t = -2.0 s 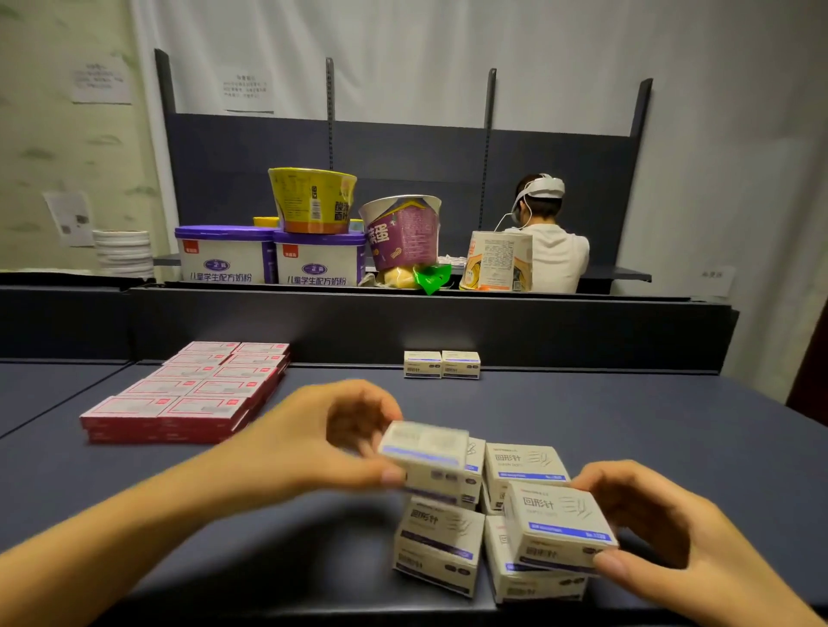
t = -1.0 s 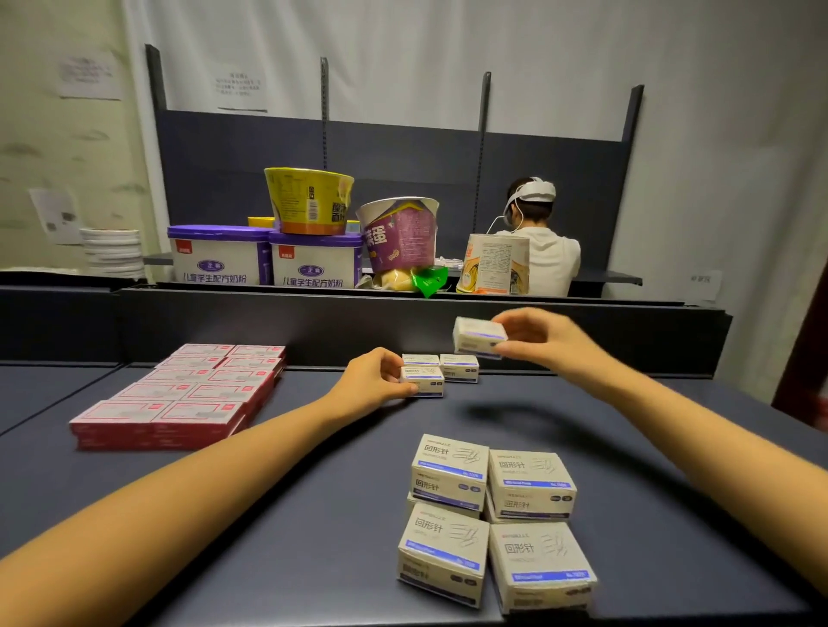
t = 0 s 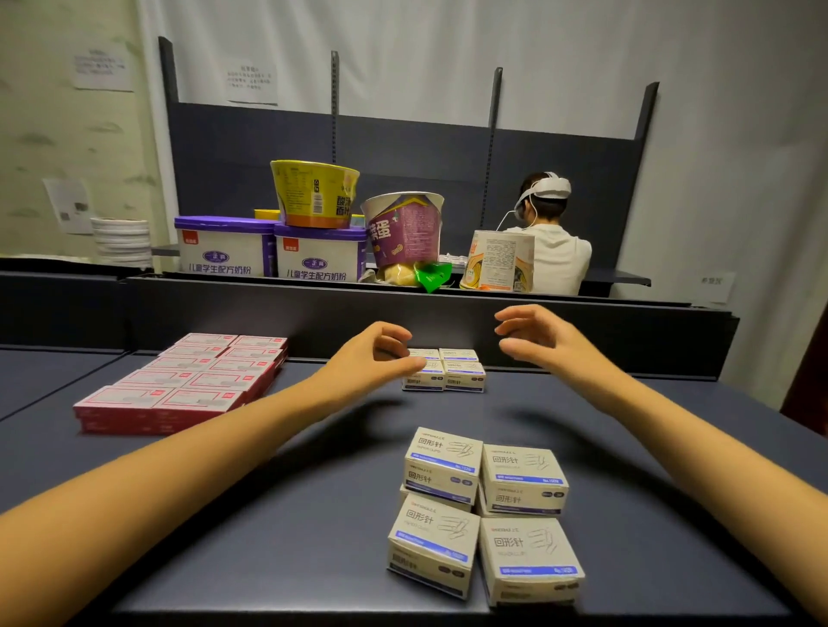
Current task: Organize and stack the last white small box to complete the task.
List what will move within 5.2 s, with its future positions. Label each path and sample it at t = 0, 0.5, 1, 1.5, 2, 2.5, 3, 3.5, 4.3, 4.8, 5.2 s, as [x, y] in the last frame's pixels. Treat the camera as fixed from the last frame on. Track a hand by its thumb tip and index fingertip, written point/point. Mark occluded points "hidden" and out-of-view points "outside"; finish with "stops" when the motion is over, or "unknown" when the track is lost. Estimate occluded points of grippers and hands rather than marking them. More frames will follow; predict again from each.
small white paper clip box: [444, 464] [443, 465] [438, 399] [424, 389] stops
small white paper clip box: [523, 477] [523, 477] [523, 478] [537, 421] [486, 383] [468, 388] stops
small white paper clip box: [433, 543] [433, 543] [433, 543] [433, 543] [433, 543] [433, 543] [433, 543] [434, 541] [438, 382] [423, 411] [425, 408]
small white paper clip box: [530, 558] [530, 558] [530, 558] [530, 558] [530, 558] [530, 558] [530, 558] [531, 565] [544, 555] [522, 356] [479, 374]
left hand: [424, 358]/[416, 335] [439, 473]/[457, 427] [428, 416]/[429, 385] [419, 398]/[412, 370] [419, 397]/[408, 373] [418, 393]/[406, 368] [422, 420]/[418, 397] [420, 567]/[428, 493] [426, 400]/[421, 369] [416, 423]/[410, 393] [418, 420]/[406, 390]
right hand: [495, 344]/[493, 317] [570, 511]/[524, 430] [548, 499]/[520, 451] [559, 454]/[538, 407] [495, 392]/[495, 367] [474, 396]/[477, 375] [501, 428]/[506, 402] [582, 597]/[538, 509] [567, 580]/[550, 512] [536, 378]/[536, 349] [493, 394]/[494, 361]

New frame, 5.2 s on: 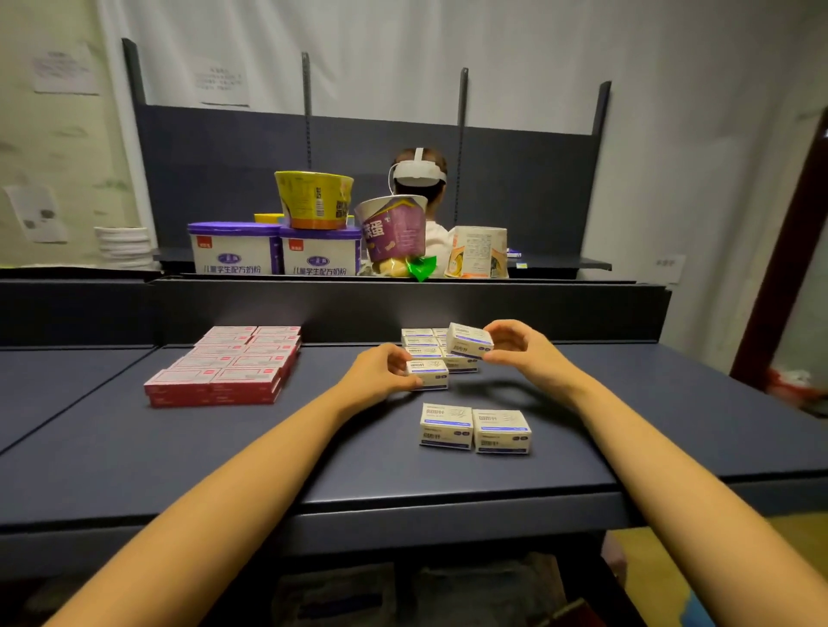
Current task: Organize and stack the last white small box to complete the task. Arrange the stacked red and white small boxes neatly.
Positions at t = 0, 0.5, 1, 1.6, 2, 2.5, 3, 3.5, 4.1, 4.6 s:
small white paper clip box: [470, 341] [466, 369] stops
small white paper clip box: [446, 425] [446, 425] [446, 425] [444, 420] [435, 386] stops
small white paper clip box: [501, 430] [501, 430] [501, 430] [498, 428] [503, 425] [487, 388] [477, 385] stops
stack of red and white small boxes: [228, 363] [228, 363] [228, 363] [228, 363] [228, 363] [228, 363] [228, 363] [228, 363] [245, 365] [267, 367]
left hand: [423, 382]/[411, 361] [422, 378]/[408, 358] [430, 370]/[420, 351] [440, 429]/[437, 400] [434, 399]/[420, 371] [432, 395]/[416, 376] [432, 393]/[413, 378] [292, 364]/[280, 330] [206, 317]/[230, 345] [227, 327]/[256, 348]
right hand: [482, 356]/[480, 331] [479, 382]/[474, 360] [491, 383]/[485, 354] [508, 437]/[504, 408] [515, 434]/[507, 402] [500, 398]/[493, 371] [482, 398]/[485, 369] [396, 367]/[407, 317] [281, 317]/[290, 340] [299, 326]/[292, 344]

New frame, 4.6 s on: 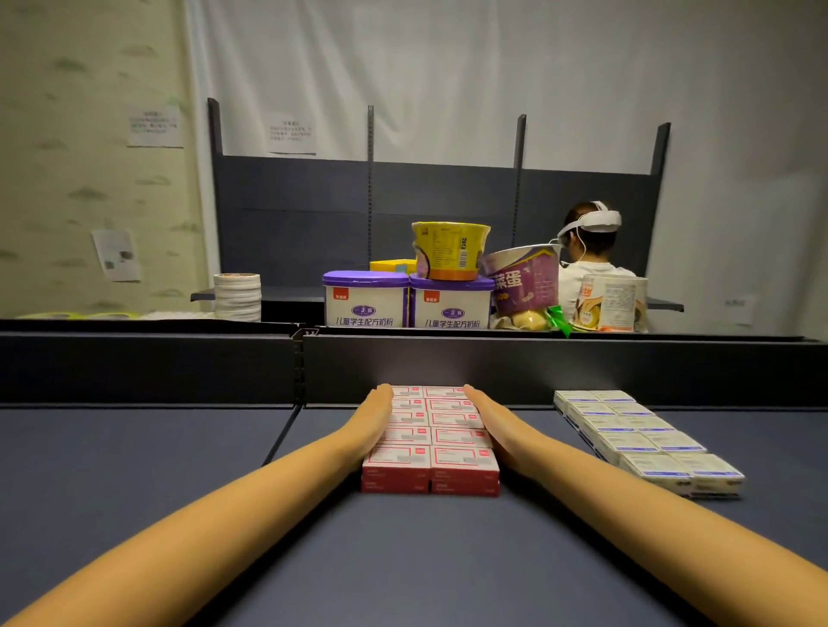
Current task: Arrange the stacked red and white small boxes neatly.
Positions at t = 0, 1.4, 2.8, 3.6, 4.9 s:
stack of red and white small boxes: [430, 437] [470, 437] stops
left hand: [388, 391]/[417, 414] [465, 477]/[457, 423] [418, 429]/[418, 387] [418, 480]/[408, 416] [447, 432]/[438, 406]
right hand: [463, 391]/[446, 409] [489, 482]/[481, 419] [519, 423]/[505, 418] [525, 468]/[518, 412] [481, 431]/[477, 415]

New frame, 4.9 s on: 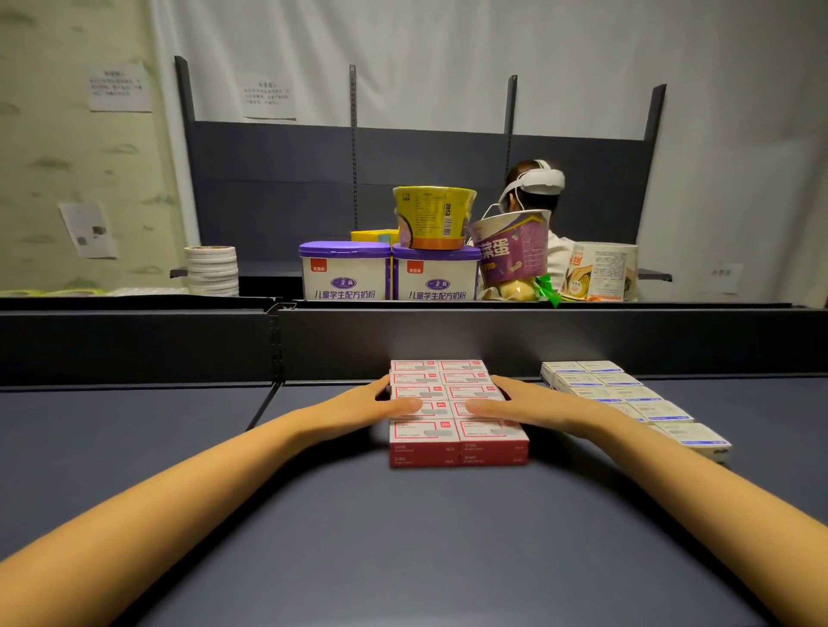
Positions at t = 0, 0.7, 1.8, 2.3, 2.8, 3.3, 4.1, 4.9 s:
small white paper clip box: [635, 393] [635, 393] [635, 393] [643, 393] [647, 393] [665, 392] [646, 394] [621, 395]
small white paper clip box: [613, 414] [613, 414] [613, 414] [613, 414] [613, 414] [610, 413] [610, 413] [591, 414]
small white paper clip box: [660, 412] [660, 412] [660, 412] [660, 412] [660, 412] [673, 410] [649, 411] [640, 412]
small white paper clip box: [642, 444] [642, 444] [642, 444] [642, 444] [635, 445] [622, 444] [611, 445] [600, 447]
small white paper clip box: [695, 440] [695, 440] [695, 440] [695, 440] [691, 443] [700, 440] [666, 444] [657, 446]
left hand: [429, 407]/[421, 380] [416, 435]/[416, 386] [590, 374]/[541, 346] [614, 392]/[583, 375] [638, 444]/[584, 387] [639, 472]/[593, 387] [646, 457]/[605, 389] [555, 367]/[521, 377]
right hand: [464, 405]/[461, 389] [484, 448]/[466, 393] [649, 382]/[641, 365] [615, 385]/[608, 382] [708, 447]/[647, 389] [676, 465]/[639, 391] [686, 460]/[636, 389] [618, 387]/[613, 375]

